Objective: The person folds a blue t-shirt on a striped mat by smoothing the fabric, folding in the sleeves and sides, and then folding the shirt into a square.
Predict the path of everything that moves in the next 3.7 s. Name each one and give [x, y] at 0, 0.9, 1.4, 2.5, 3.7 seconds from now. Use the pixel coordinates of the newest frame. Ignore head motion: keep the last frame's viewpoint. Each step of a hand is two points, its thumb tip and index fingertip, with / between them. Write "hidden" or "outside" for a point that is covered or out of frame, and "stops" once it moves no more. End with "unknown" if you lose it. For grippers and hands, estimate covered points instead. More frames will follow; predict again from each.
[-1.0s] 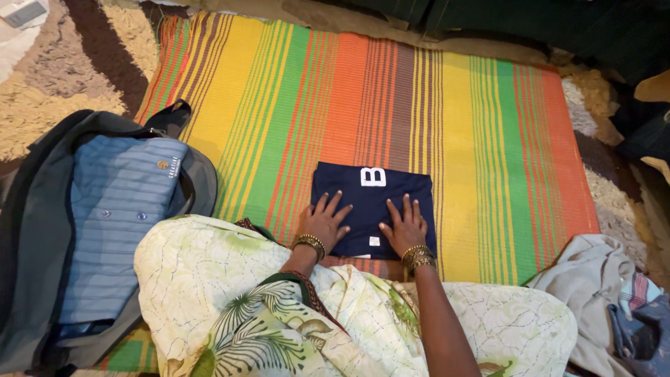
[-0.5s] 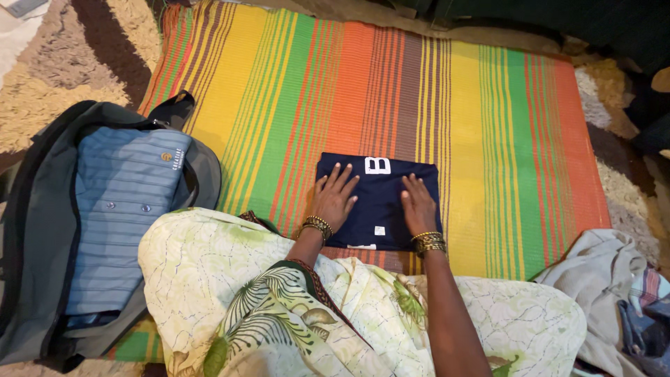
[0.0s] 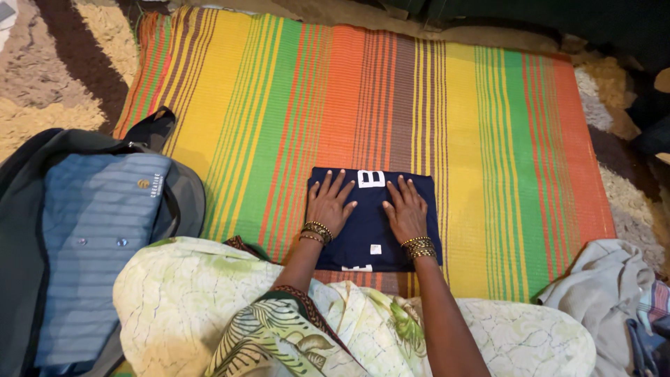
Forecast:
navy blue t-shirt with white lettering: [373, 219] [373, 219] [376, 216] [381, 226] [336, 202]
left hand: [356, 204]/[351, 182] [342, 227]/[340, 199] [327, 222]/[311, 230] [336, 241]/[330, 225] [32, 319]/[12, 294]
right hand: [384, 202]/[390, 182] [415, 230]/[426, 208] [420, 238]/[440, 241] [434, 238]/[446, 223] [338, 184]/[353, 189]

